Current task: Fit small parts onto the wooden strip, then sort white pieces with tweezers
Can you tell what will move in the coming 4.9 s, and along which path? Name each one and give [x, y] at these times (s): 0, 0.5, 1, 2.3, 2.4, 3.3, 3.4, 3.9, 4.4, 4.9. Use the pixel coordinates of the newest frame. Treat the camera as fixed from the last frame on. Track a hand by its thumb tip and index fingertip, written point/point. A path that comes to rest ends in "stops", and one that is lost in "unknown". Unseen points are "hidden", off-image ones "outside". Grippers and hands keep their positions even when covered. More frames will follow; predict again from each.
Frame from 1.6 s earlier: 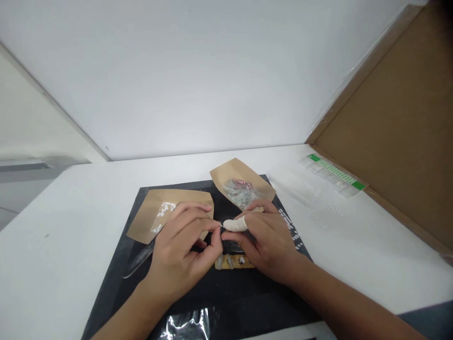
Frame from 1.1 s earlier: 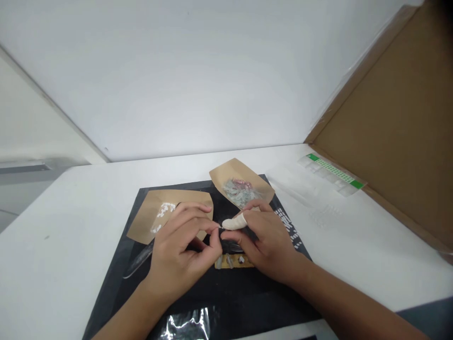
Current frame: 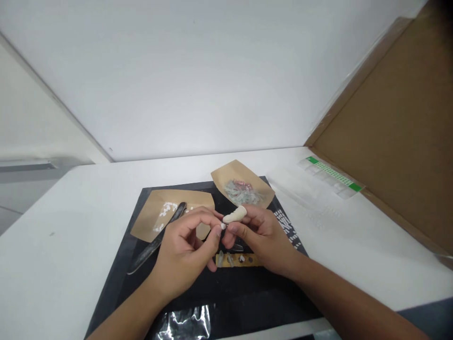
small metal nail stand: [224, 226] [226, 225] [226, 228] [232, 219] [232, 219] [231, 218] [231, 218] [255, 250] [251, 260] [251, 260]
left hand: [221, 227]/[225, 230] [226, 229]/[228, 230] [223, 229]/[228, 233] [193, 201]/[195, 205] [192, 203]/[194, 207] [192, 208]/[193, 213] [195, 207]/[195, 212] [218, 228]/[235, 217] [243, 282]/[249, 220] [242, 269]/[250, 229]
right hand: [227, 226]/[227, 230] [226, 228]/[226, 228] [226, 229]/[221, 228] [232, 220]/[232, 220] [232, 219]/[233, 220] [230, 220]/[228, 221] [231, 218]/[227, 220] [257, 246]/[257, 247] [254, 260]/[254, 257] [253, 260]/[253, 256]

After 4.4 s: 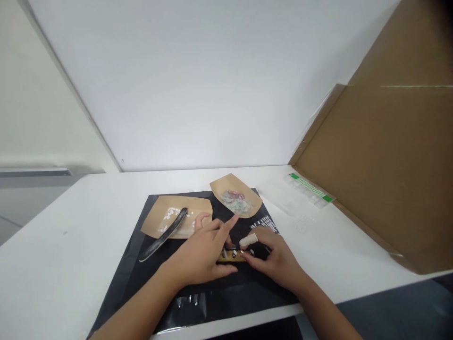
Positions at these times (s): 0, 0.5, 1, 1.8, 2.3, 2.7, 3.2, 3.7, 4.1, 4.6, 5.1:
small metal nail stand: [234, 253] [234, 253] [234, 253] [234, 253] [234, 253] [234, 253] [235, 253] [239, 248] [241, 237] [232, 222] [233, 227]
left hand: [235, 270]/[241, 216] [235, 262]/[241, 226] [234, 261]/[240, 229] [235, 261]/[240, 231] [240, 262]/[239, 251] [235, 255]/[240, 249] [235, 253]/[241, 249] [241, 251]/[243, 248] [239, 237]/[239, 237] [225, 224]/[228, 223] [229, 228]/[234, 222]
right hand: [244, 251]/[245, 249] [244, 253]/[244, 249] [245, 257]/[242, 239] [244, 254]/[245, 244] [244, 254]/[243, 243] [242, 258]/[243, 241] [241, 258]/[243, 237] [244, 256]/[244, 237] [253, 248]/[250, 225] [230, 227]/[232, 231] [235, 227]/[240, 236]

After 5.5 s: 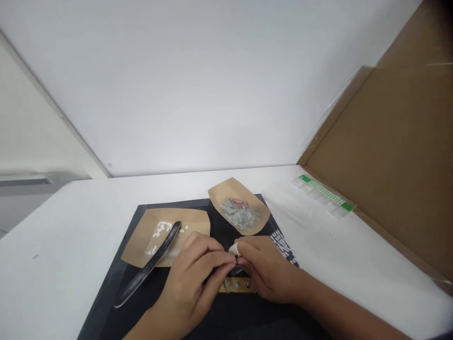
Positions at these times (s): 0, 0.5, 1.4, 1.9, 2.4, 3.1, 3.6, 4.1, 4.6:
small metal nail stand: [237, 259] [236, 260] [230, 252] [230, 255] [230, 258] [231, 260] [230, 264] [232, 258] [232, 260]
left hand: [225, 262]/[236, 261] [225, 264]/[234, 262] [222, 255]/[229, 251] [220, 259]/[228, 256] [220, 259]/[226, 261] [222, 265]/[228, 262] [223, 267]/[225, 272] [228, 259]/[229, 261] [230, 262]/[229, 265]
right hand: [239, 259]/[249, 270] [238, 262]/[247, 271] [236, 253]/[241, 264] [235, 257]/[243, 269] [234, 260]/[244, 274] [232, 262]/[248, 279] [230, 266]/[245, 286] [235, 254]/[245, 279] [234, 260]/[247, 278]

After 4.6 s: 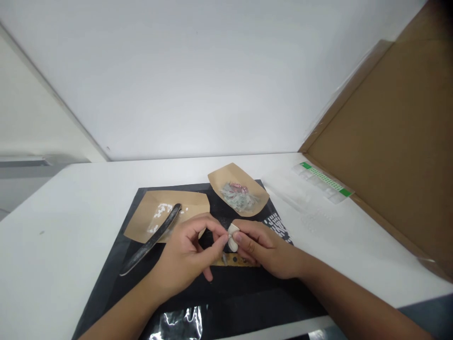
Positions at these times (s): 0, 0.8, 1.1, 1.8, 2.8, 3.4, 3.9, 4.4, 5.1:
left hand: [229, 237]/[228, 240] [224, 238]/[230, 241] [228, 238]/[228, 234] [224, 236]/[231, 233] [224, 233]/[230, 227] [223, 235]/[228, 231] [223, 235]/[228, 233] [221, 234]/[224, 235] [221, 235]/[222, 237]
right hand: [233, 236]/[245, 252] [237, 239]/[246, 251] [235, 232]/[241, 242] [233, 244]/[240, 248] [234, 228]/[237, 236] [233, 229]/[240, 240] [232, 233]/[241, 245] [229, 236]/[239, 248] [226, 237]/[239, 249]

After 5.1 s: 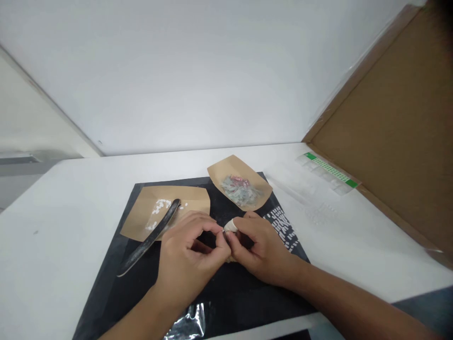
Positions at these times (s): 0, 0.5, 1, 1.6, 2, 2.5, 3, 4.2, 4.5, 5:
left hand: [222, 233]/[224, 235] [224, 233]/[226, 232] [221, 234]/[226, 233] [222, 233]/[227, 234] [222, 231]/[226, 234] [220, 235]/[222, 240] [225, 236]/[222, 238] [181, 204]/[180, 202] [191, 201]/[183, 212] [186, 204]/[188, 202]
right hand: [228, 234]/[242, 247] [230, 232]/[244, 245] [232, 232]/[245, 245] [231, 232]/[245, 243] [230, 234]/[244, 245] [228, 238]/[238, 248] [228, 238]/[236, 248] [228, 232]/[225, 224] [228, 232]/[227, 225] [227, 243]/[232, 234]

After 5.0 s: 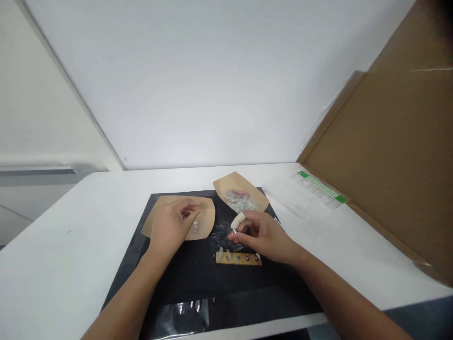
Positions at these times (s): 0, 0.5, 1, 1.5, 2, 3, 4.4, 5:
wooden holder strip: [239, 259] [239, 259] [239, 259] [233, 257] [234, 256] [235, 256] [239, 250] [239, 247]
small metal nail stand: [234, 231] [235, 243] [235, 255] [235, 254] [235, 254] [239, 254] [239, 248] [239, 248]
small metal nail stand: [257, 257] [257, 257] [257, 257] [257, 257] [257, 257] [257, 257] [254, 238] [251, 236]
left hand: [196, 209]/[197, 208] [206, 208]/[214, 211] [237, 275]/[233, 243] [235, 263]/[230, 246] [235, 262]/[231, 243] [234, 263]/[231, 244] [232, 260]/[231, 246] [236, 248]/[235, 240]
right hand: [230, 239]/[234, 234] [233, 247]/[241, 244] [237, 262]/[251, 255] [237, 260]/[251, 255] [238, 260]/[250, 255] [242, 259]/[248, 256] [256, 241]/[254, 236] [248, 237]/[249, 231]

